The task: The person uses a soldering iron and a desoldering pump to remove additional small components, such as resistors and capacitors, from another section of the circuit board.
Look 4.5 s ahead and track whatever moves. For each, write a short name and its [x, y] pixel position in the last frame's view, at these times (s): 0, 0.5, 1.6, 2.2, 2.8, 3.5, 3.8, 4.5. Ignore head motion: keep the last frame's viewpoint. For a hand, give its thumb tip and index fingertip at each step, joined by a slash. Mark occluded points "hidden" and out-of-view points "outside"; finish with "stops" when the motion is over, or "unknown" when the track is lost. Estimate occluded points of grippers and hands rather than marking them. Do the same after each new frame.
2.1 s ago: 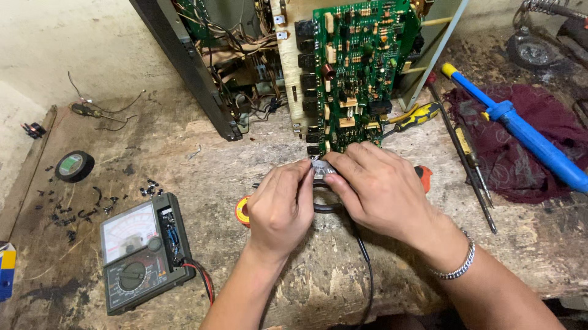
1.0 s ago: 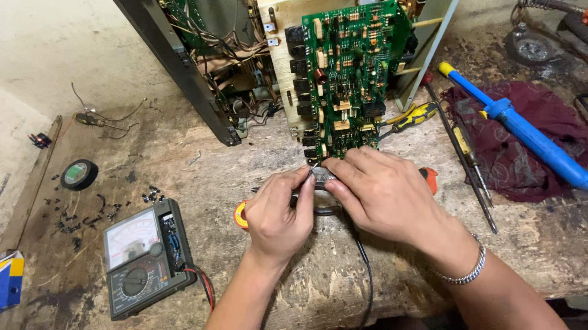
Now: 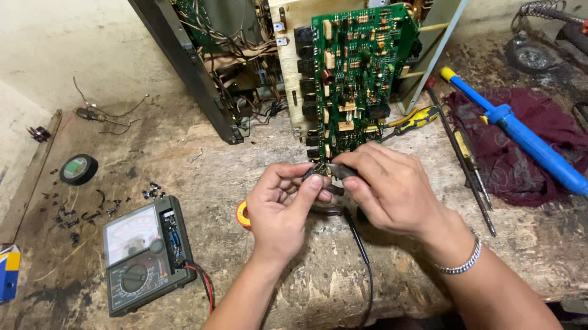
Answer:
small black three-legged transistor: [311, 172] [307, 169] hidden [323, 175] [318, 169] [320, 170] [316, 170] [317, 158]
orange and black utility knife: [344, 171] [341, 166] [377, 132] [364, 171] hidden hidden hidden hidden
left hand: [319, 181]/[310, 170] [315, 171]/[303, 166] [311, 189]/[313, 187] [330, 178]/[328, 169] [316, 171]/[317, 165] [319, 174]/[319, 168] [317, 173]/[318, 169] [313, 169]/[311, 152]
right hand: [348, 182]/[339, 164] [348, 172]/[330, 160] [371, 151]/[362, 132] [335, 171]/[334, 171] [340, 173]/[339, 162] [339, 176]/[342, 172] [359, 157]/[360, 145] [343, 170]/[340, 162]

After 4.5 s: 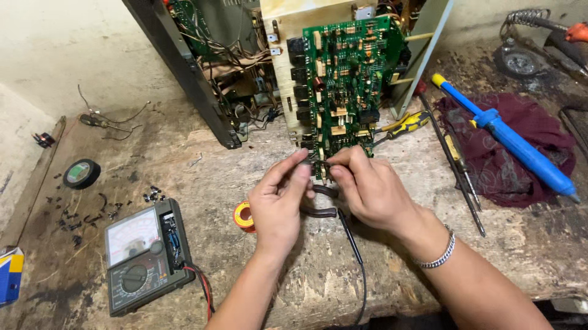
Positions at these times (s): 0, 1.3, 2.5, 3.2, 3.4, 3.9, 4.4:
small black three-legged transistor: [310, 159] [292, 238] [287, 231] stops
blue desoldering pump: [507, 138] [516, 138] [429, 156] stops
maroon rag: [507, 149] [507, 149] [492, 116] [499, 133] stops
black multimeter probe with lead: [351, 237] [351, 237] [351, 237] [351, 237] [351, 237] [364, 266] [368, 246]
left hand: [306, 170]/[304, 154] [294, 231]/[303, 233] [532, 250]/[508, 155] outside outside outside [209, 310]/[171, 281]
right hand: [335, 171]/[332, 163] [490, 101]/[476, 101] [512, 54]/[529, 49] outside outside [354, 310]/[337, 307] outside/[301, 292]

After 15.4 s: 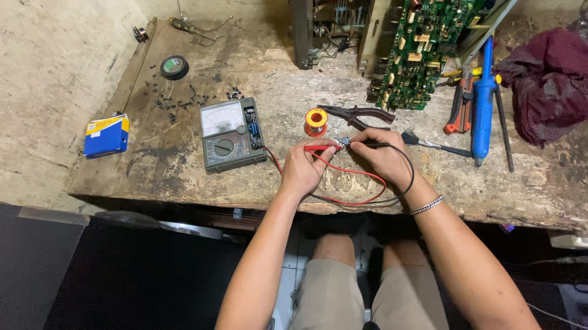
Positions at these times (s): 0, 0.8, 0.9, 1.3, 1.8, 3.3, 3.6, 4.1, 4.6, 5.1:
small black three-legged transistor: [345, 141] [345, 141] [345, 141] [345, 141] hidden hidden hidden hidden hidden [413, 66]
green circuit board: [418, 43] [418, 43] [418, 43] [418, 43] [418, 43] [440, 26] [429, 45] [362, 22] [373, 21] [391, 29]
black multimeter probe with lead: [375, 145] [373, 144] [373, 145] [373, 146] [344, 212] hidden hidden hidden hidden hidden
red multimeter probe with lead: [322, 148] [321, 148] [321, 148] [321, 149] [305, 214] hidden hidden hidden hidden hidden
left hand: [332, 150]/[334, 146] [332, 150]/[334, 148] [332, 150]/[335, 146] [333, 151]/[335, 147] [320, 216]/[330, 206] [418, 49]/[406, 39] [434, 66]/[418, 49] [388, 49]/[364, 33] [326, 52]/[332, 46] [349, 49]/[356, 47]
right hand: [353, 146]/[350, 142] [350, 145]/[348, 139] [350, 147]/[348, 142] [349, 148]/[348, 142] [354, 148]/[342, 138] [478, 40]/[479, 35] [482, 37]/[484, 32] [475, 42]/[464, 35] [422, 64]/[425, 55] [411, 76]/[413, 70]

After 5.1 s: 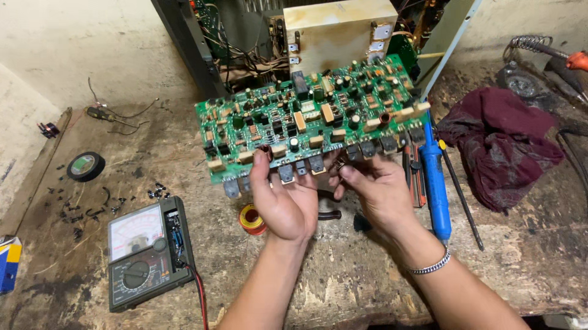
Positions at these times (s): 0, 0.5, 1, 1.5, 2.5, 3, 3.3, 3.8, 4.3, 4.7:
small black three-legged transistor: [342, 161] [345, 160] [348, 162] [353, 162] [367, 157] [377, 152] [359, 159] [344, 156] stops
green circuit board: [311, 121] [310, 120] [317, 122] [325, 124] [353, 131] [362, 136] [347, 155] [333, 160] stops
left hand: [260, 157]/[275, 144] [265, 163]/[270, 149] [271, 171]/[276, 157] [282, 168]/[286, 155] [293, 158]/[297, 149] [319, 161]/[331, 150] [333, 182]/[343, 171] [307, 165]/[335, 168] [346, 177]/[335, 143] [332, 178]/[341, 144]
right hand: [342, 171]/[344, 164] [353, 170]/[354, 164] [349, 176]/[352, 167] [353, 171]/[358, 164] [365, 163]/[371, 157] [376, 159]/[379, 149] [365, 162]/[369, 155] [349, 161]/[349, 154] [345, 159]/[345, 154] [346, 160]/[342, 157]

